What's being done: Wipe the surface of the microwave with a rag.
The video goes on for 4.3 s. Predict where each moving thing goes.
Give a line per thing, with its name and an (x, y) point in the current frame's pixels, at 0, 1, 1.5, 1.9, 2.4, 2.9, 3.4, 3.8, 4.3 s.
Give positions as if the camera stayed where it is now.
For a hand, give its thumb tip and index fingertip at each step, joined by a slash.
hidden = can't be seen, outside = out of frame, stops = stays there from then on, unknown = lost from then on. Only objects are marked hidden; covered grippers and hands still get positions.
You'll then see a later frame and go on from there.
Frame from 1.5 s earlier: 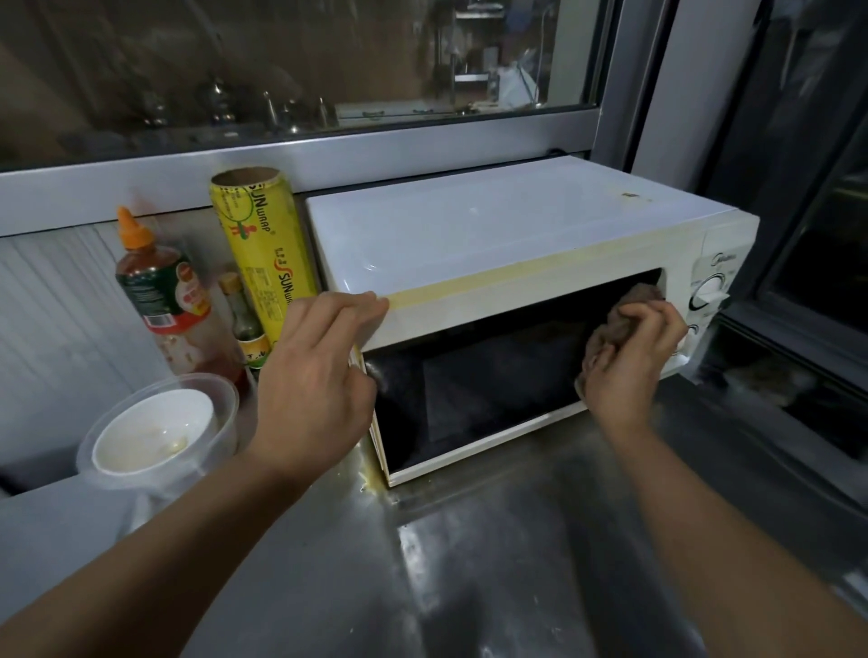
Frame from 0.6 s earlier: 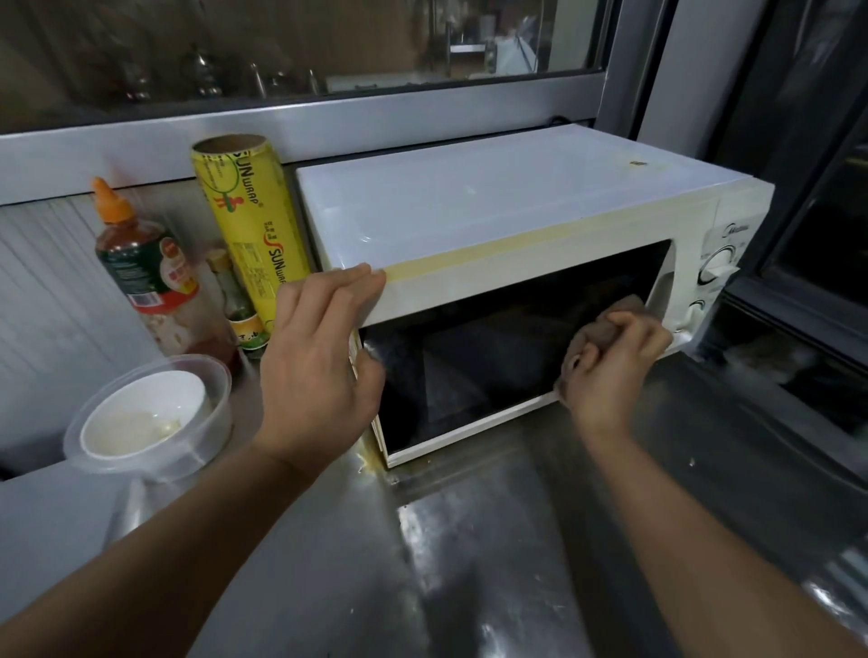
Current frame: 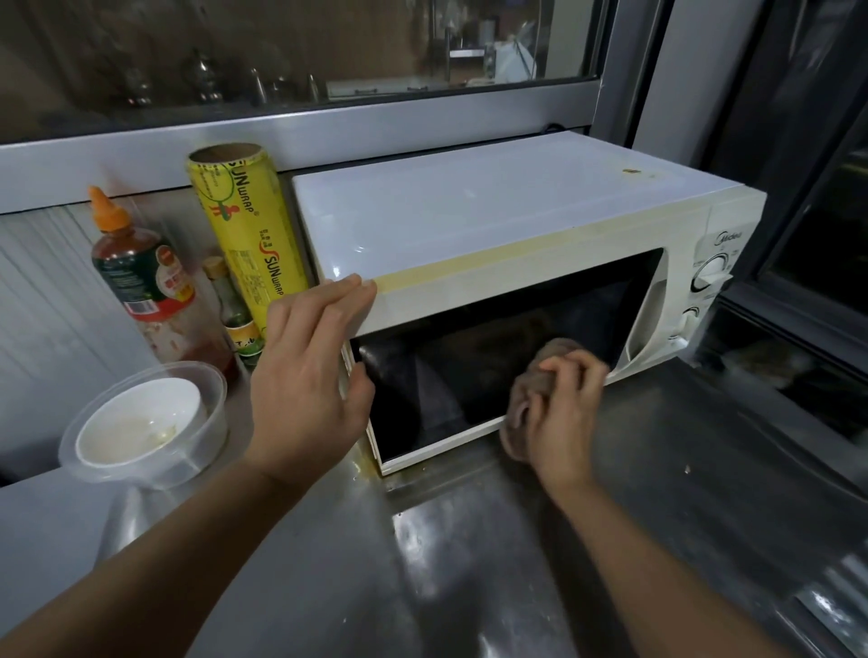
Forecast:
brown cleaning rag: (533, 387) (488, 429) (565, 409) (483, 443) (355, 499) (364, 508) (326, 647) (169, 642) outside
left hand: (357, 361)/(358, 284) (351, 368)/(357, 287) (348, 360)/(355, 285) (336, 369)/(358, 282) (301, 390)/(365, 285) (251, 439)/(276, 309) outside outside outside
right hand: (547, 394)/(545, 367) (500, 429)/(509, 409) (598, 390)/(602, 371) (502, 432)/(522, 403) (380, 478)/(406, 452) (366, 501)/(378, 445) outside/(338, 554) outside/(188, 527) outside/(13, 450)

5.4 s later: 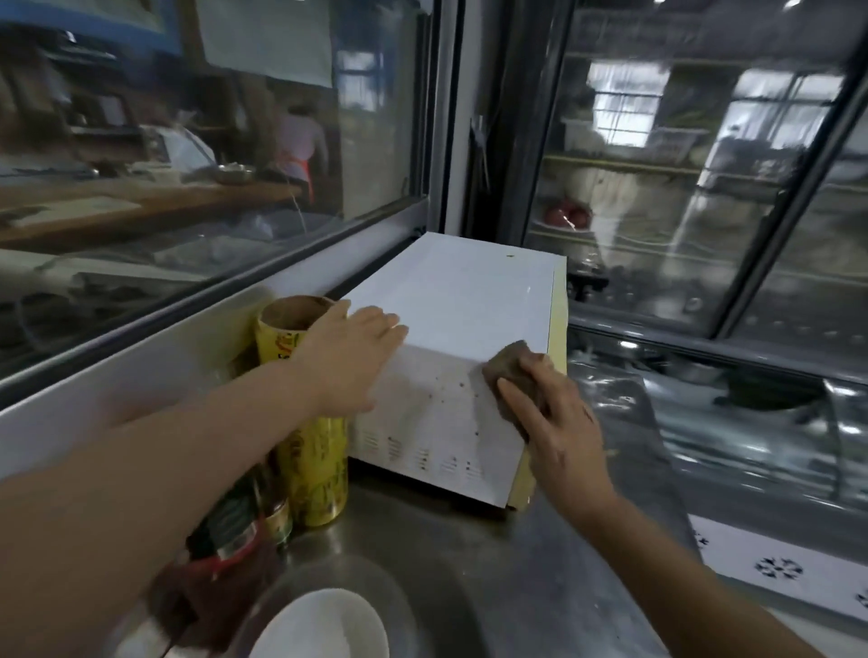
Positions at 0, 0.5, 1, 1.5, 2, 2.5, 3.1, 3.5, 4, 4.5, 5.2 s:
brown cleaning rag: (511, 373) (481, 426) (438, 394) (406, 346) (389, 355) (421, 447) (449, 466) (435, 460) (501, 440) (509, 439) (526, 438)
left hand: (381, 394)/(411, 315) (361, 405)/(401, 321) (361, 397)/(393, 328) (330, 395)/(384, 321) (331, 392)/(371, 323) (340, 387)/(361, 327) (353, 393)/(366, 330) (372, 404)/(377, 344) (390, 396)/(388, 352) (385, 387)/(389, 351) (391, 390)/(393, 356)
right hand: (518, 419)/(510, 373) (518, 487)/(458, 441) (467, 447)/(424, 401) (425, 412)/(388, 359) (397, 406)/(360, 365) (453, 503)/(411, 461) (493, 521)/(443, 485) (470, 513)/(423, 474) (538, 488)/(486, 445) (521, 492)/(490, 450) (508, 448)/(557, 419)

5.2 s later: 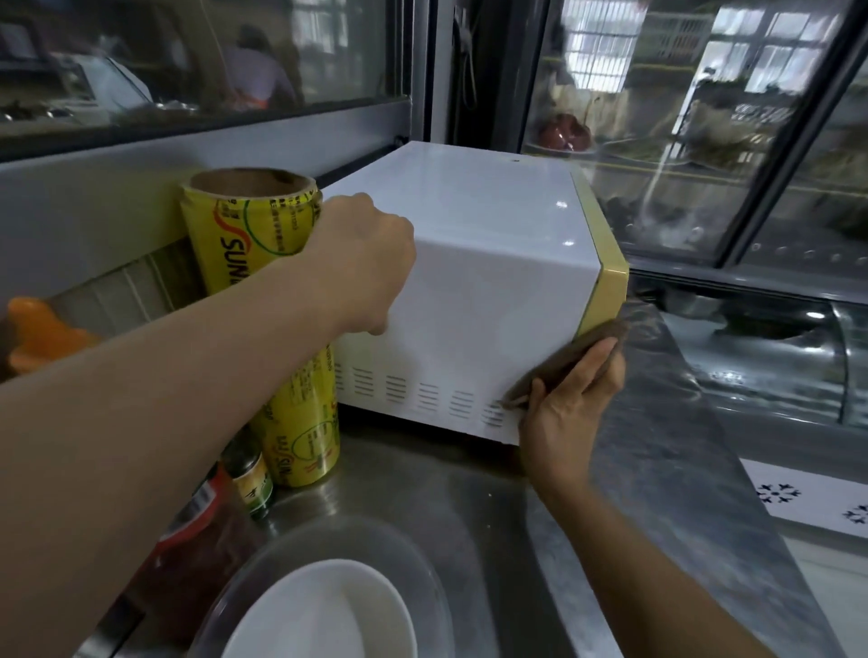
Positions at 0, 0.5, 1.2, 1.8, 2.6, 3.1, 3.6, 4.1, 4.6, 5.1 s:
brown cleaning rag: (563, 364) (536, 429) (575, 307) (466, 375) (369, 260) (371, 383) (468, 433) (528, 448) (827, 542) hidden
left hand: (389, 308)/(391, 256) (387, 313)/(389, 262) (374, 280)/(391, 174) (348, 297)/(360, 225) (323, 298)/(376, 190) (324, 301)/(352, 223) (343, 309)/(355, 218) (422, 365)/(417, 275) (623, 557)/(529, 402) unknown
right hand: (537, 379)/(607, 335) (527, 437)/(588, 395) (619, 334)/(597, 315) (505, 412)/(474, 382) (392, 303)/(360, 270) (394, 454)/(377, 432) (505, 478)/(477, 449) (574, 520)/(550, 491) (782, 562)/(836, 478) unknown

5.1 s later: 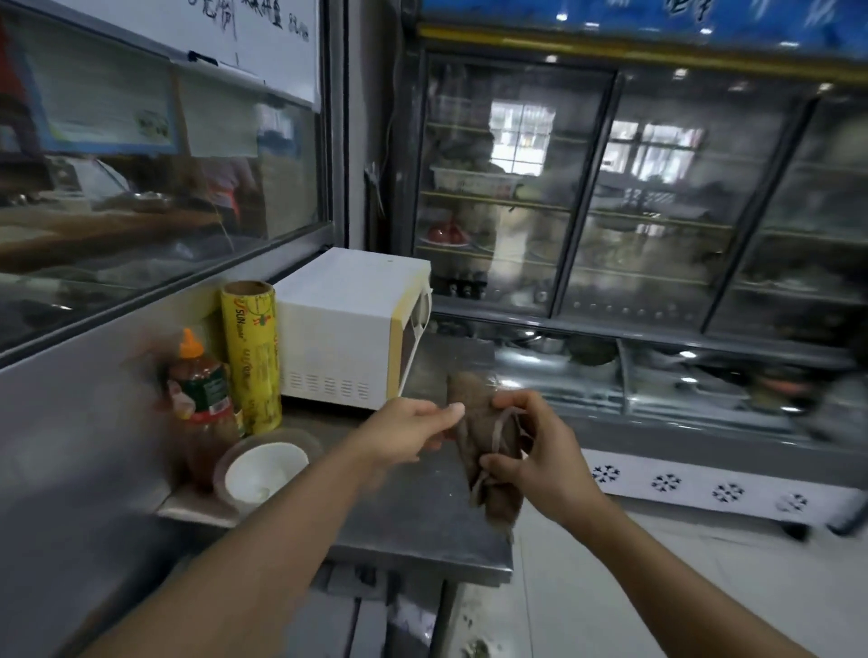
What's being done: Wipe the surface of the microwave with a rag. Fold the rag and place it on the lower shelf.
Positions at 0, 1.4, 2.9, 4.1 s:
brown cleaning rag: (488, 445) outside (715, 305) (564, 356)
left hand: (462, 405)/(463, 426) outside (653, 324)/(657, 324) (537, 407)/(523, 411)
right hand: (479, 463)/(493, 406) outside (672, 320)/(672, 320) (541, 388)/(529, 381)

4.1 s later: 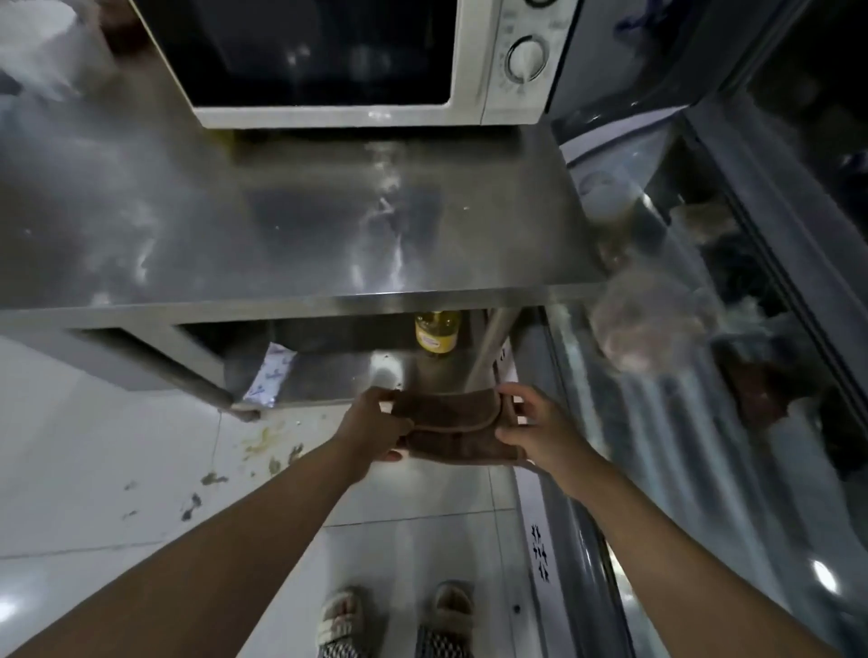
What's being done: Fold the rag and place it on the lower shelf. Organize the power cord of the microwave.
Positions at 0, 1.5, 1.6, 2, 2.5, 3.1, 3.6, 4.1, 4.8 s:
brown cleaning rag: (452, 425) (415, 395) (414, 397) (431, 399) (431, 399) (431, 399) hidden hidden hidden
left hand: (411, 422)/(403, 395) (404, 390)/(393, 371) (407, 391)/(401, 379) (405, 413)/(397, 389) (453, 388)/(440, 355) (548, 121)/(499, 55) outside outside outside
right hand: (495, 435)/(490, 393) (431, 380)/(437, 366) (429, 388)/(435, 373) (436, 410)/(443, 386) (500, 389)/(512, 339) (708, 112)/(741, 31) outside outside outside

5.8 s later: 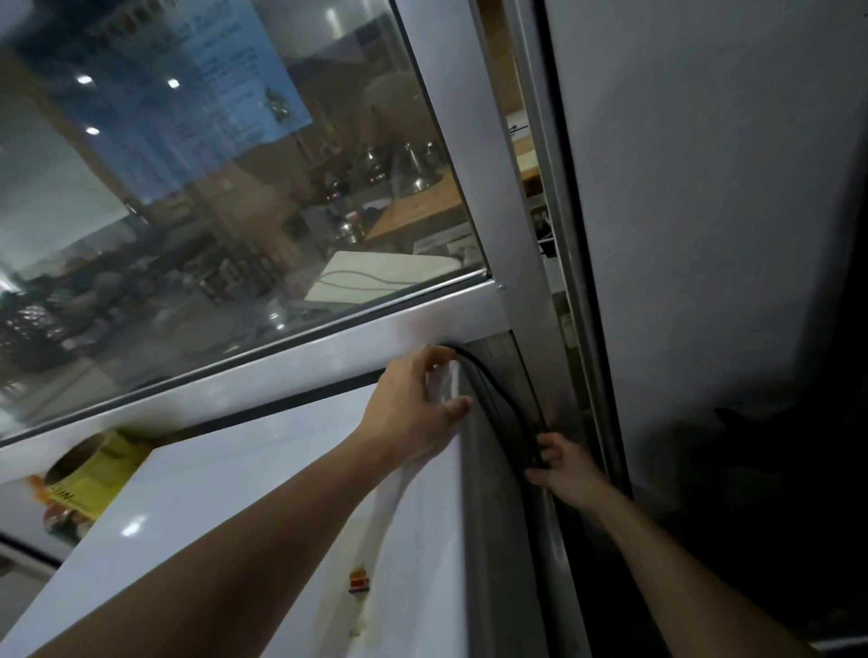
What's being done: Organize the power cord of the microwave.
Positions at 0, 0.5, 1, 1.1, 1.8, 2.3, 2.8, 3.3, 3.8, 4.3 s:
black microwave power cord: (521, 418) (574, 417) (617, 348) (623, 334) (536, 286) (551, 166) outside hidden hidden hidden
left hand: (472, 393)/(454, 350) (470, 397)/(451, 350) (565, 355)/(554, 298) (580, 349)/(577, 308) (416, 279)/(403, 291) (409, 254)/(405, 221) (581, 7)/(599, 32) outside unknown
right hand: (522, 477)/(533, 443) (617, 471)/(598, 464) (647, 370)/(628, 369) (642, 356)/(619, 352) (577, 421)/(568, 397) (758, 262)/(731, 307) outside unknown

